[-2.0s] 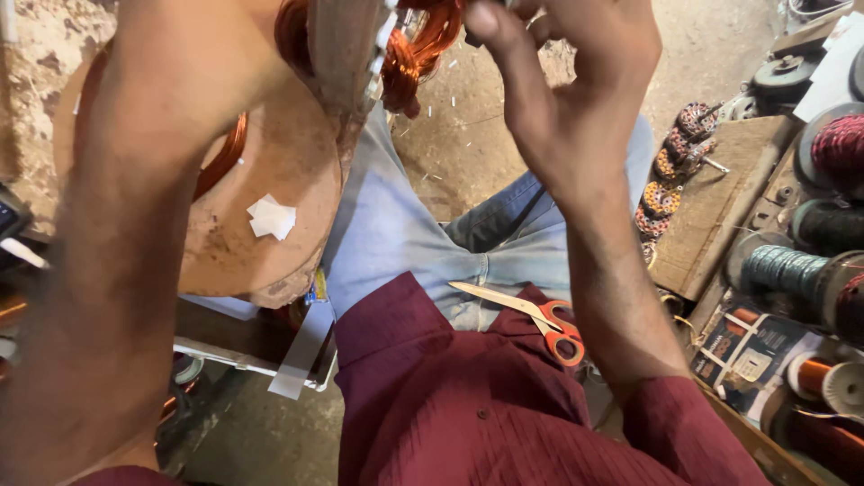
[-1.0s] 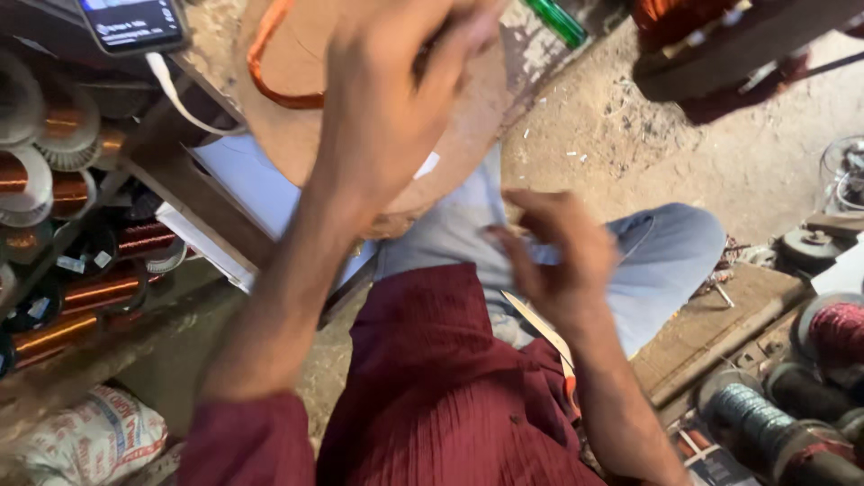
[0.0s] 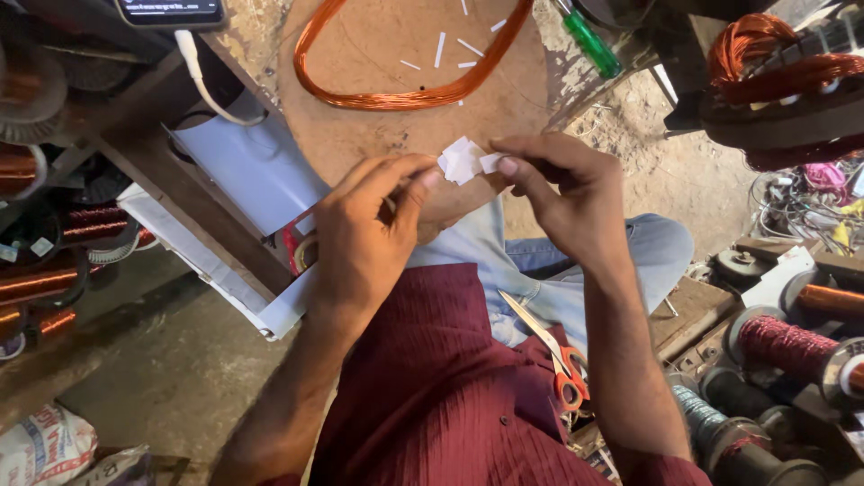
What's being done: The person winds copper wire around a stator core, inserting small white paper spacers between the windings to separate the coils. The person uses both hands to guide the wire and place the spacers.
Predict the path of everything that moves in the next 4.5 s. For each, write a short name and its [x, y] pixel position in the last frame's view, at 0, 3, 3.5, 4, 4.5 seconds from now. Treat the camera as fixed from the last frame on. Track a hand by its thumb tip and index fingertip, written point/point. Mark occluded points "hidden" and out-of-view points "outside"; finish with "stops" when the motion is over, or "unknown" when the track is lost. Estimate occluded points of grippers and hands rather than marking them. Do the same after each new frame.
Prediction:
stator core with copper windings: [786, 92] hidden hidden hidden [859, 57]
metal vise handle: hidden hidden hidden [651, 125] [724, 106]

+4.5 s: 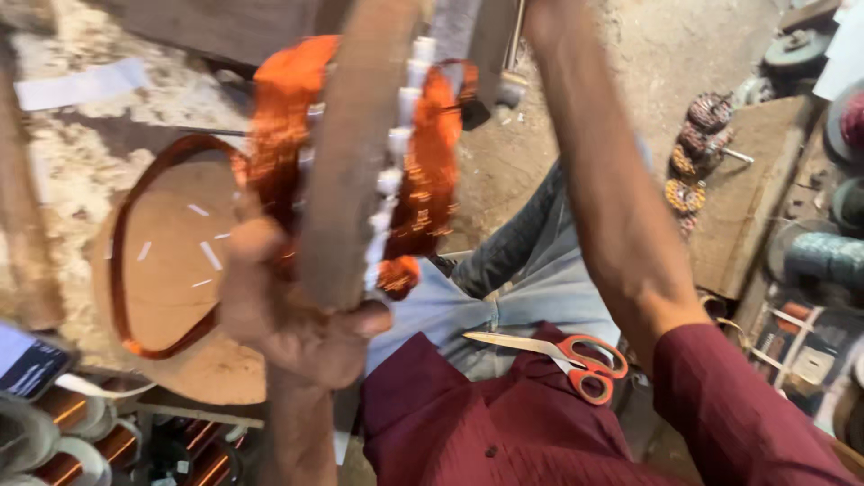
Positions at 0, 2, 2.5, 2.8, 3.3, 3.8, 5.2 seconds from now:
stator core with copper windings: [362, 155] [467, 194] [506, 159] [435, 2] [403, 101] [421, 99] [387, 93]
metal vise handle: [517, 40] [539, 58] outside hidden hidden hidden hidden
left hand: [367, 305]/[304, 223] [311, 208]/[314, 129] [357, 153]/[375, 91] [295, 151]/[317, 79] [292, 165]/[224, 123] [305, 195]/[191, 166] [380, 190]/[155, 155]
right hand: [531, 37]/[504, 52] outside outside outside [430, 204]/[459, 130] [404, 171]/[422, 137] [384, 162]/[410, 120]

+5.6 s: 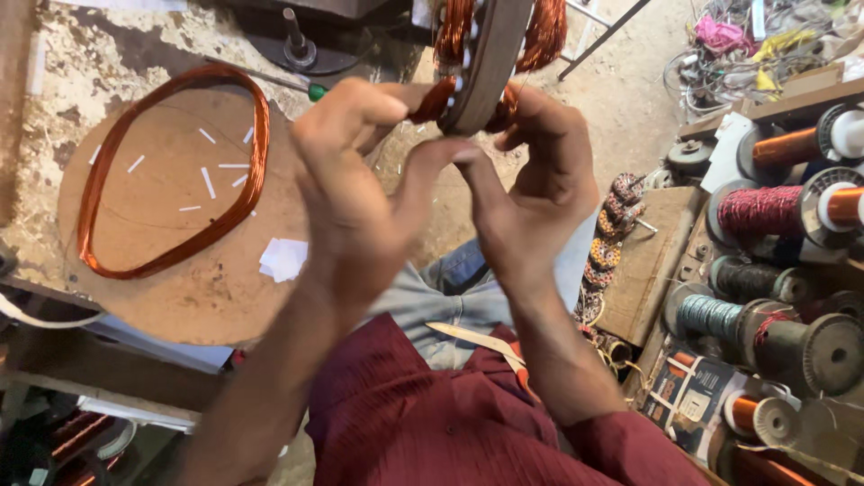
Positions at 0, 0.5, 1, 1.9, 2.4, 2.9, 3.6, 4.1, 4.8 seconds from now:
stator core with copper windings: [489, 57] [513, 52] [501, 15] [448, 145] stops
loop of copper wire: [173, 170] [173, 170] [173, 170] [146, 220] [51, 272] [330, 371] [557, 249] [569, 214] [545, 209]
left hand: [456, 136]/[375, 98] [428, 114]/[367, 77] [493, 142]/[384, 111] [194, 300]/[143, 313] outside unknown
right hand: [463, 146]/[509, 106] [505, 144]/[527, 138] [479, 138]/[527, 113] [115, 148]/[97, 116] [151, 303]/[158, 269] [581, 467]/[542, 447] [688, 249]/[672, 277] [717, 203]/[643, 190] [608, 255]/[596, 264]

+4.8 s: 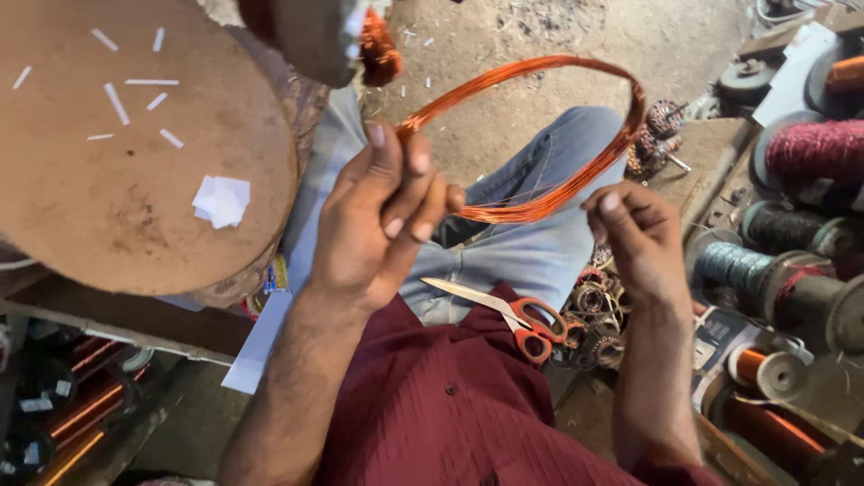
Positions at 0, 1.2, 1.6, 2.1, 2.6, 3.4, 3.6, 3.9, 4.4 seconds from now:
loop of copper wire: [524, 139] [424, 180] [439, 188] [439, 185] [449, 173] [437, 190] [424, 203] [374, 226] [407, 195]
left hand: [369, 129]/[424, 170] [386, 116]/[426, 167] [356, 91]/[427, 137] [386, 207]/[415, 216] [331, 192]/[368, 237] [317, 194]/[347, 238] [317, 186]/[343, 225] [349, 189]/[371, 225] [322, 194]/[350, 235]
right hand: [603, 201]/[588, 211] [790, 163]/[782, 110] [420, 298]/[441, 267] [442, 268]/[445, 240] [589, 164]/[540, 47] [494, 194]/[507, 190] [477, 239]/[478, 207] [412, 214]/[380, 172] [493, 154]/[472, 146]

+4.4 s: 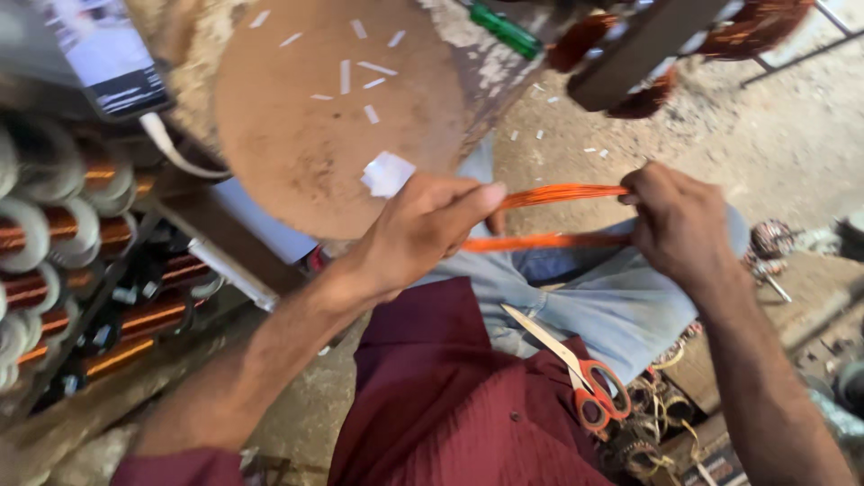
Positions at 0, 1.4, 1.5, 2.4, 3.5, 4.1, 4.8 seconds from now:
stator core with copper windings: [655, 47] [708, 82] [699, 75] [622, 61] [615, 86] [597, 69] [575, 66]
loop of copper wire: [556, 217] outside outside [714, 147] [731, 177] [704, 148] [719, 171]
left hand: [497, 195]/[497, 236] [646, 70]/[661, 35] [649, 70]/[664, 24] [639, 79]/[621, 60] [648, 68]/[635, 46] [660, 61]/[649, 40] [663, 59]/[652, 38]
right hand: [629, 204]/[613, 192] [721, 152]/outside [715, 154]/outside [812, 118]/[860, 93] [779, 120]/[806, 99] [785, 126]/[806, 90] [832, 175]/[838, 142]

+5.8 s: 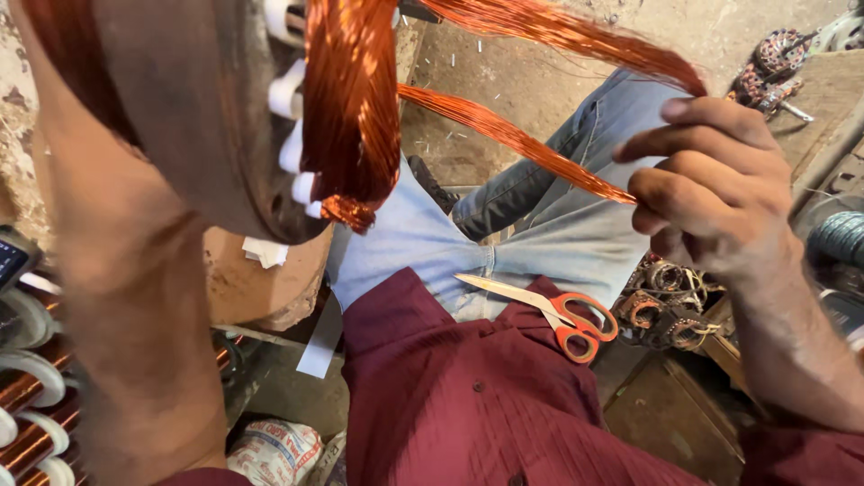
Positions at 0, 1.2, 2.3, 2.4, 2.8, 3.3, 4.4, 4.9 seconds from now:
stator core with copper windings: [216, 108] [356, 65] [320, 41] [320, 41] [320, 41] [243, 105] [246, 143] [199, 143]
loop of copper wire: [547, 94] [486, 115] stops
small white paper spacer: hidden hidden [254, 326] [257, 332] [290, 347] hidden hidden hidden
left hand: [213, 71]/[218, 36] [196, 185]/[78, 153] [211, 351]/[187, 351] [207, 359]/[180, 358] [246, 352]/[202, 335] [209, 280]/[27, 41] [179, 278]/outside [273, 344]/[222, 307]
right hand: [611, 196]/[636, 185] [328, 282]/[293, 267] [292, 305]/[291, 297] [300, 302]/[297, 295] [343, 320]/[334, 305] [370, 57]/[359, 25] [288, 271]/[262, 245] [348, 267]/[348, 246]

